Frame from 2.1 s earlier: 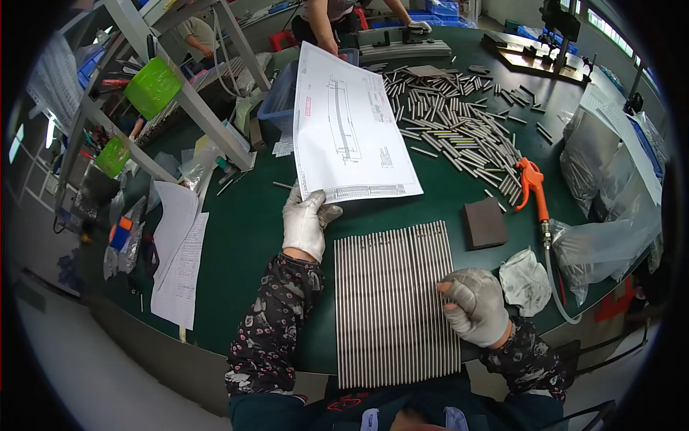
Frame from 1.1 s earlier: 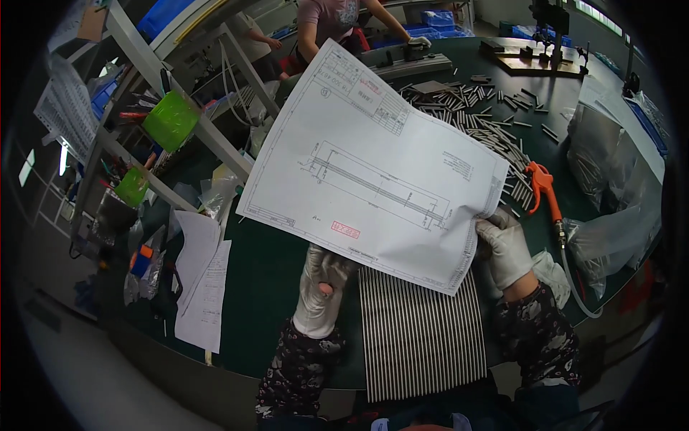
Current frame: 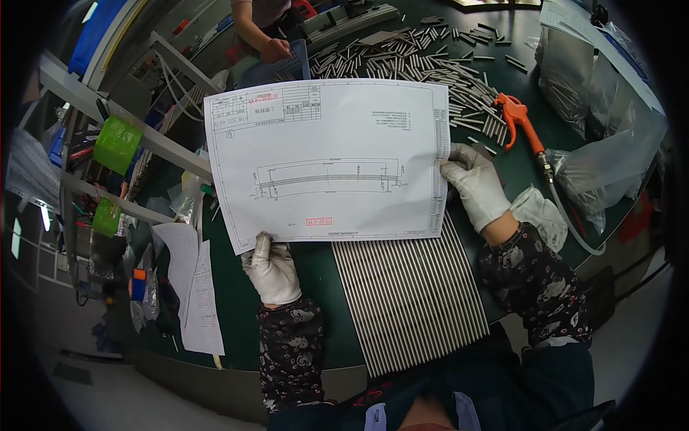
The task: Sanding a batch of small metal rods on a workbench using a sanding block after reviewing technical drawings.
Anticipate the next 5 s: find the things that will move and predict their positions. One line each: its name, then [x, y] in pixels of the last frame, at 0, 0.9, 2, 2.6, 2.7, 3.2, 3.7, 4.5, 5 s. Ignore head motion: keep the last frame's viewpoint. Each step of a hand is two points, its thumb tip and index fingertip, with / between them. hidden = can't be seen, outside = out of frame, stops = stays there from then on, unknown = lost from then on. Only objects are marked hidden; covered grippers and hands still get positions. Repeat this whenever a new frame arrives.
technical drawing sheet: [332, 159] [337, 160] [344, 162] [344, 165] [343, 164] [344, 166] [341, 168] stops
left hand: [257, 233]/[249, 223] [273, 233]/[256, 224] [238, 237]/[235, 214] [248, 235]/[234, 213] [249, 235]/[235, 214] [246, 236]/[233, 216] [239, 236]/[230, 217] stops
right hand: [437, 164]/[434, 155] [446, 159]/[441, 150] [451, 156]/[447, 147] [448, 158]/[443, 148] [449, 158]/[445, 148] [448, 159]/[444, 149] [446, 160]/[441, 151] stops

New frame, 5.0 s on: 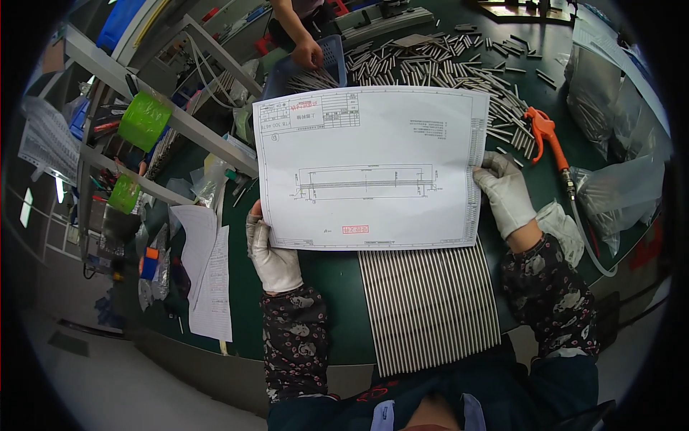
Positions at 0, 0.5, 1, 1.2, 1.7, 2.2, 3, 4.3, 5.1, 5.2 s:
technical drawing sheet: [369, 169] [374, 120] [334, 129] [346, 112] [330, 169] [374, 223] [375, 200] [370, 208] [375, 209] [382, 207]
left hand: [261, 222]/[256, 205] [267, 244]/[284, 190] [279, 219]/[307, 179] [330, 228]/[326, 188] [257, 227]/[257, 197] [285, 211]/[274, 166] [278, 253]/[284, 227] [288, 246]/[279, 236] [298, 244]/[287, 233] unknown
right hand: [470, 169]/[466, 159] [479, 163]/[474, 153] [433, 206]/[430, 200] [432, 203]/[430, 197] [499, 155]/[477, 121] [455, 203]/[445, 184] [464, 187]/[458, 171] [459, 194]/[455, 177] [470, 189]/[466, 171] [470, 190]/[466, 171]

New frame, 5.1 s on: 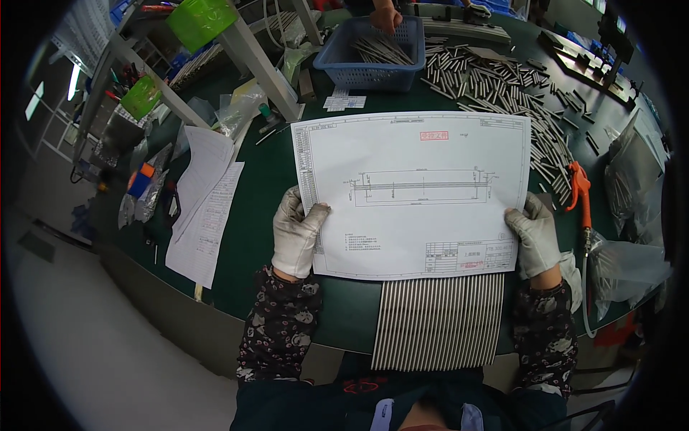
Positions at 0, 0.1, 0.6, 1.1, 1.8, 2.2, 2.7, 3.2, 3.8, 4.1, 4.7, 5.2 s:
technical drawing sheet: [415, 195] [415, 195] [417, 193] [417, 192] [415, 195] [414, 195] [410, 193] [409, 192] [406, 190] [406, 189] [465, 87] [453, 50]

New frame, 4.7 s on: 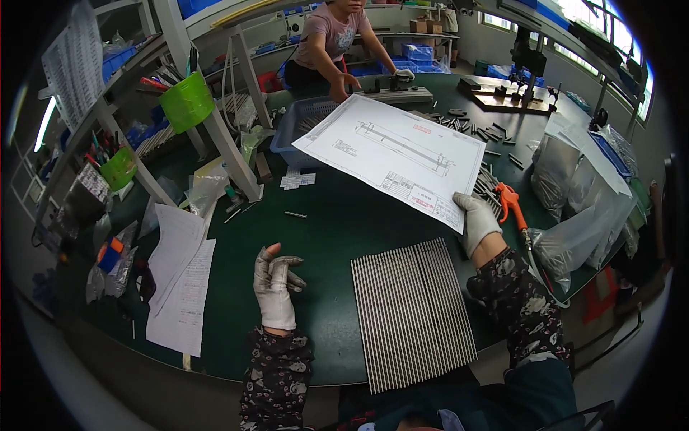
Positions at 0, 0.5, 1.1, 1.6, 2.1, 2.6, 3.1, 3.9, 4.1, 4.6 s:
technical drawing sheet: [398, 154] [386, 123] hidden hidden hidden hidden hidden hidden hidden hidden
left hand: [279, 259]/[276, 245] [284, 264]/[279, 248] [372, 333]/[379, 286] [414, 387]/[433, 332] [412, 388]/[431, 334] [406, 387]/[419, 339] [416, 387]/[433, 337] [412, 385]/[428, 335] [436, 369]/[463, 321] [445, 361]/[468, 320]
right hand: [451, 195]/[445, 191] [429, 151]/[427, 151] [437, 340]/[436, 290] [438, 372]/[430, 321] [438, 372]/[429, 322] [431, 373]/[421, 325] unknown

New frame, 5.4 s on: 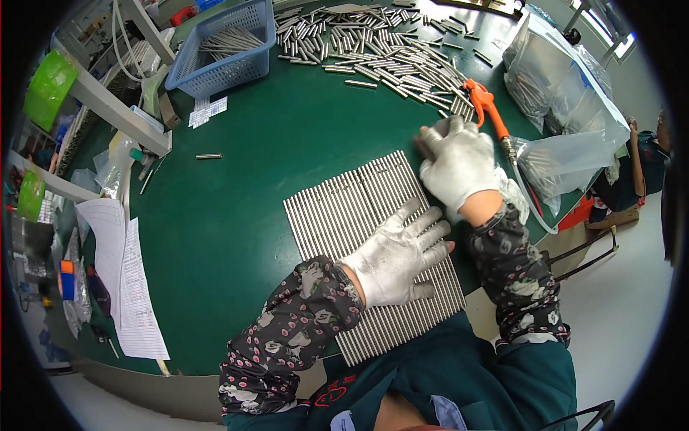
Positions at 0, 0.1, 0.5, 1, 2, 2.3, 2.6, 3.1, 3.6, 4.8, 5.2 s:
brown sanding block: [438, 142] [418, 146] [429, 146] [369, 172] [415, 143] [394, 150] [393, 147] [304, 189] [296, 183] [471, 188] [471, 189]
left hand: [431, 292]/[445, 243] [432, 293]/[447, 245] [431, 294]/[445, 245] [431, 292]/[444, 243] [439, 287]/[447, 237] [439, 289]/[443, 242] [442, 290]/[451, 245] [442, 286]/[451, 246] [441, 290]/[454, 248] [392, 343]/[416, 286] [397, 342]/[419, 284]
right hand: [420, 166]/[412, 135] [417, 168]/[410, 135] [416, 173]/[407, 142] [383, 186]/[369, 154] [395, 167]/[386, 138] [383, 178]/[373, 145] [381, 173]/[372, 148] [318, 208]/[305, 181] [308, 200]/[298, 180] [468, 209]/[472, 157] [467, 209]/[471, 160]

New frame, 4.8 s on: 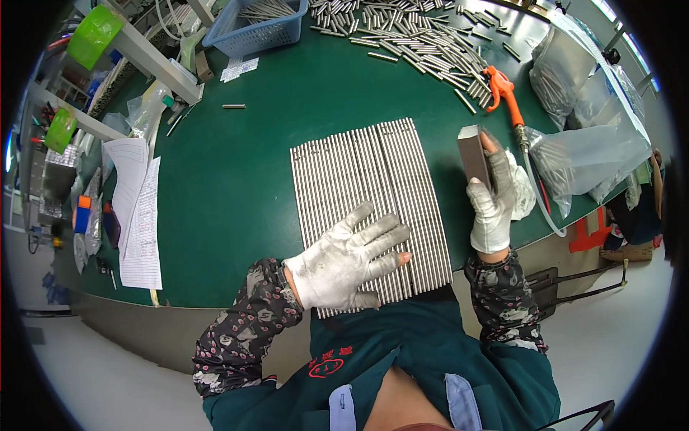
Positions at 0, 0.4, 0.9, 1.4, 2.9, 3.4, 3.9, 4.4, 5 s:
brown sanding block: [474, 159] [474, 161] [468, 160] [467, 163] [418, 148] [468, 137] [475, 150] stops
left hand: [375, 310]/[409, 254] [381, 309]/[413, 253] [278, 121]/[258, 80] [398, 315]/[443, 264] [426, 289]/[450, 245] [418, 288]/[453, 242] [378, 337]/[405, 281] [357, 324]/[374, 281] [356, 324]/[369, 270]
right hand: [467, 179]/[481, 134] [467, 180]/[479, 136] [465, 181]/[477, 135] [463, 190]/[475, 143] [417, 181]/[417, 150] [457, 163]/[463, 133] [407, 296]/[401, 228] [383, 310]/[378, 242] [385, 303]/[382, 232]

